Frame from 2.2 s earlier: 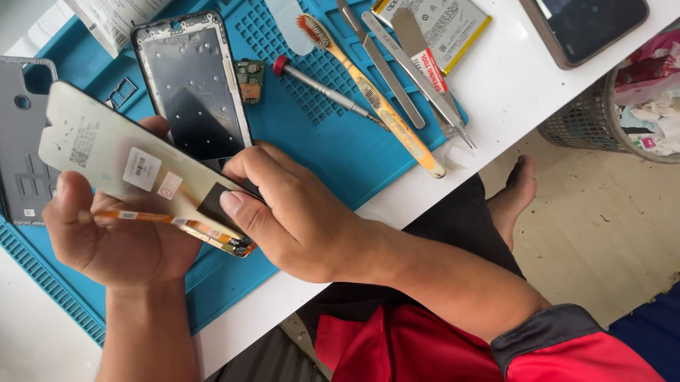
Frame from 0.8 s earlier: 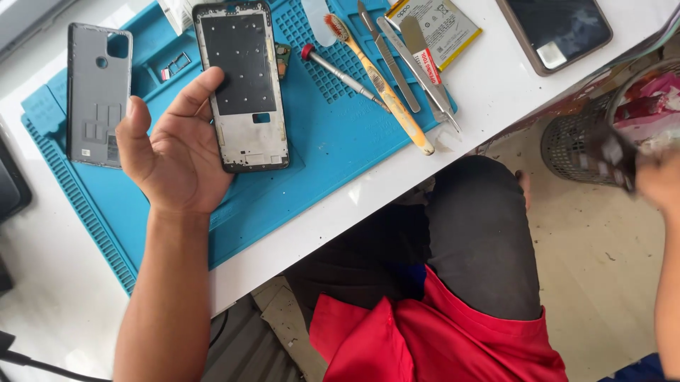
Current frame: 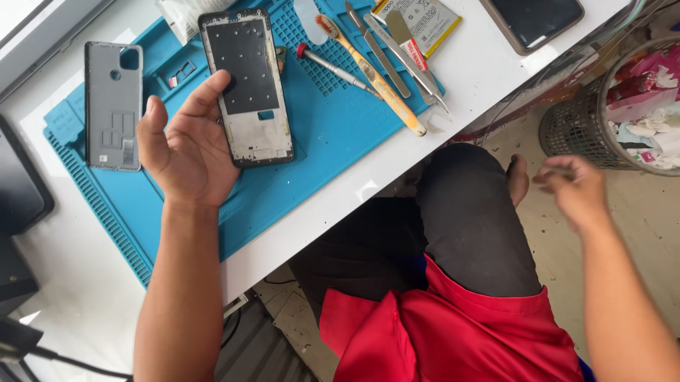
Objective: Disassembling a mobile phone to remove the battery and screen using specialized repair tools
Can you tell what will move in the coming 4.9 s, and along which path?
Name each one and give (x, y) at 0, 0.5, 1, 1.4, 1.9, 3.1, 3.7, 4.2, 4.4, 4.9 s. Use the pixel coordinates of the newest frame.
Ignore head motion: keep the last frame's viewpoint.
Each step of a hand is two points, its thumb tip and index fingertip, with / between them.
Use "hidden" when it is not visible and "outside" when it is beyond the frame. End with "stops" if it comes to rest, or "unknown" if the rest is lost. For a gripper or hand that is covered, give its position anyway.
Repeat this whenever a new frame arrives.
phone chassis with circuit board: (246, 89) (241, 87) (268, 87) (272, 86) (278, 88) (222, 59) (221, 71) (253, 81) (264, 86) (266, 81)
left hand: (154, 107)/(226, 77) (147, 110)/(219, 79) (172, 101)/(239, 69) (178, 101)/(246, 70) (179, 109)/(251, 75) (111, 94)/(201, 55) (97, 102)/(194, 61) (153, 115)/(241, 80) (173, 121)/(249, 82) (193, 140)/(249, 95)
right hand: (550, 174)/(548, 163) (552, 213)/(548, 203) (572, 209)/(572, 214) (572, 217)/(567, 210) (561, 223)/(554, 215) (267, 106)/(285, 65) (282, 42)/(265, 44) (287, 47)/(271, 31) (295, 53)/(278, 33) (314, 51)/(300, 36)

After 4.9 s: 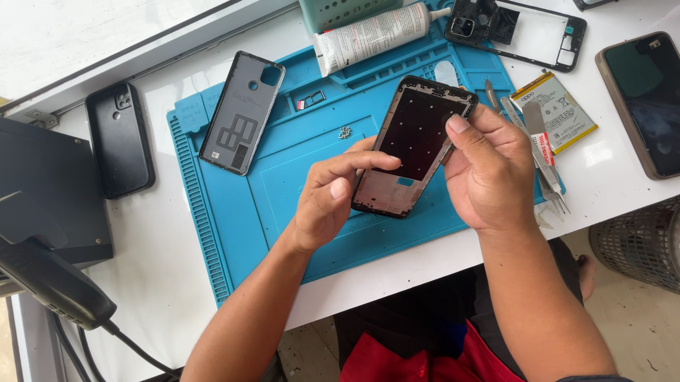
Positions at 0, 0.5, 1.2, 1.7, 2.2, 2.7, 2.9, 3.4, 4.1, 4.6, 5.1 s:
phone chassis with circuit board: (412, 146) (405, 152) (383, 170) (372, 185) (380, 197) (380, 202) (380, 202) (380, 203) (380, 207) stops
left hand: (347, 190)/(400, 159) (420, 223)/(356, 116) (392, 215)/(385, 122) (346, 209)/(418, 177) (351, 209)/(415, 182) (358, 171)/(420, 172) (360, 174)/(420, 171) (363, 172)/(421, 175) (364, 170)/(416, 183) (366, 172)/(409, 205) (369, 175)/(413, 211)
right hand: (455, 127)/(446, 110) (435, 139)/(435, 100) (421, 199)/(423, 118) (422, 166)/(439, 124) (424, 175)/(443, 135) (428, 172)/(441, 143) (428, 171)/(439, 143) (426, 170)/(435, 143) (431, 169)/(439, 148) (436, 165)/(446, 151) (430, 166)/(446, 150)

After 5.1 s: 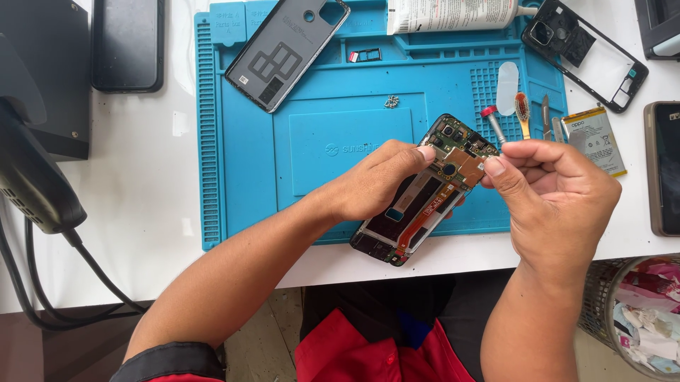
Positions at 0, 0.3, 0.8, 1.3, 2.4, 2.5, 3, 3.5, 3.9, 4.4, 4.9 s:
phone chassis with circuit board: (423, 190) (425, 191) (425, 189) (429, 184) (419, 139) (424, 144) (447, 158) (447, 194) (428, 168) (417, 170) (420, 172)
left hand: (435, 147)/(459, 198) (435, 146)/(462, 197) (434, 142)/(470, 181) (439, 157)/(470, 165) (419, 120)/(439, 119) (422, 123)/(446, 122) (409, 127)/(463, 136) (429, 142)/(442, 110) (419, 127)/(424, 123) (410, 122)/(422, 115) (414, 131)/(463, 95)
right hand: (486, 158)/(508, 147) (486, 155)/(515, 146) (487, 147)/(498, 132) (493, 147)/(498, 124) (425, 189)/(479, 105) (413, 204)/(473, 104) (402, 213)/(474, 108) (455, 252)/(447, 130) (479, 204)/(408, 143) (467, 185)/(432, 131) (470, 179)/(437, 123)

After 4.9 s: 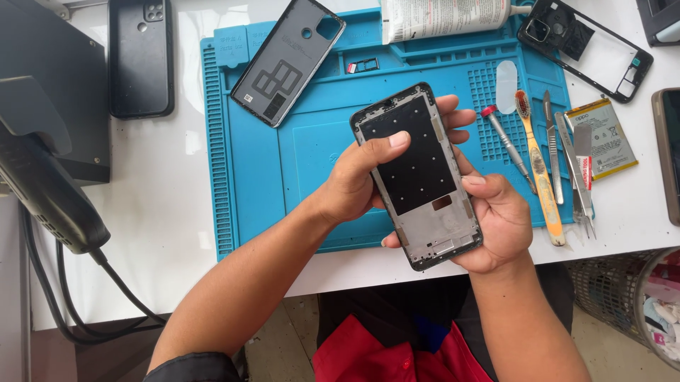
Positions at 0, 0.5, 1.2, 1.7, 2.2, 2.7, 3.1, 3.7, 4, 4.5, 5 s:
phone chassis with circuit board: (416, 177) (426, 179) (418, 180) (420, 175) (420, 172) (418, 173) (420, 177) (421, 176) (421, 174) (372, 119) (377, 135)
left hand: (405, 139)/(453, 100) (419, 144)/(464, 108) (423, 145)/(463, 109) (417, 137)/(413, 90) (411, 125)/(401, 96) (410, 127)/(401, 95) (424, 141)/(465, 111) (433, 160)/(468, 113) (436, 143)/(468, 120) (373, 109)/(395, 70) (385, 135)/(385, 79)
right hand: (467, 181)/(432, 128) (461, 202)/(422, 137) (450, 202)/(417, 142) (445, 199)/(431, 135) (444, 197)/(427, 133) (443, 198)/(427, 134) (443, 198)/(419, 133) (442, 196)/(419, 132) (442, 197)/(418, 140) (572, 182)/(578, 162) (571, 202)/(587, 198)

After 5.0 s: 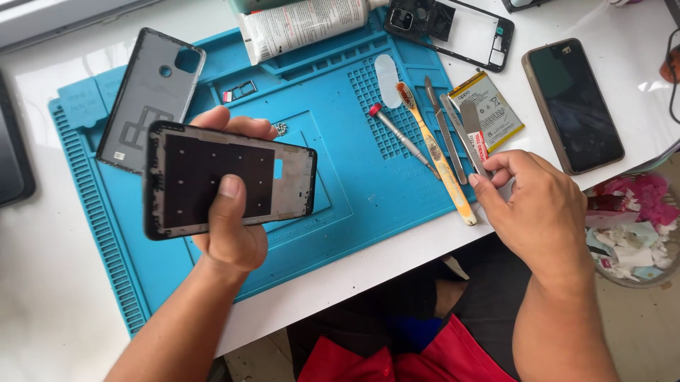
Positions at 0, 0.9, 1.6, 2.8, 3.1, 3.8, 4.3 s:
phone chassis with circuit board: (231, 180) (256, 188) (256, 185) (249, 187) (247, 189) (300, 205) (302, 208)
metal tweezers: (465, 143) (468, 146) (468, 163) (525, 168) (504, 196) (459, 263) (447, 261)
flat metal opening tool with red label: (477, 143) (482, 148) (474, 166) (469, 153) stops
left hand: (233, 180)/(225, 116) (280, 192)/(244, 132) (278, 189)/(246, 130) (286, 201)/(251, 140) (278, 202)/(246, 142) (344, 233)/(292, 163) (345, 232)/(293, 158)
right hand: (479, 179)/(492, 171) (485, 179)/(496, 187) (502, 188)/(506, 179) (514, 215)/(497, 172) (463, 219)/(469, 192) (399, 230)/(405, 221) (396, 233)/(406, 230)

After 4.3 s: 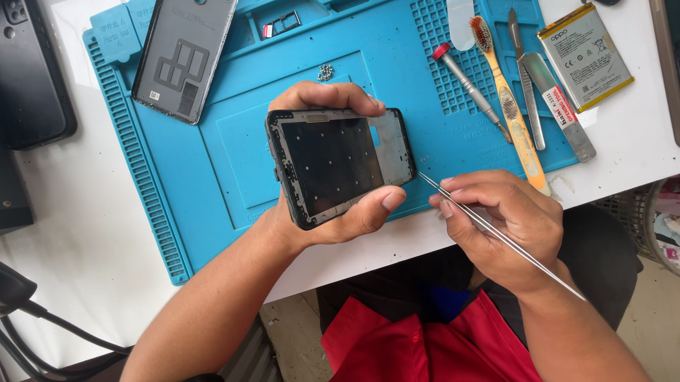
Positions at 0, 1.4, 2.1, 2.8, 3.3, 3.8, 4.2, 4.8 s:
phone chassis with circuit board: (341, 163) (350, 181) (351, 183) (347, 173) (346, 175) (344, 172) (342, 173) (358, 198)
metal tweezers: (501, 237) (508, 244) (499, 247) (476, 252) (468, 237) (481, 252) (487, 250) (499, 251)
left hand: (391, 195)/(335, 101) (384, 196)/(362, 133) (390, 197)/(363, 138) (382, 182)/(350, 124) (384, 182)/(349, 125) (379, 182)/(344, 124) (377, 182)/(343, 123) (392, 212)/(371, 153)
right hand: (443, 200)/(456, 198) (443, 206)/(458, 207) (437, 206)/(452, 208) (430, 207)/(444, 215) (426, 196)/(438, 199) (432, 204)/(447, 214) (435, 205)/(447, 208) (438, 207)/(450, 213)

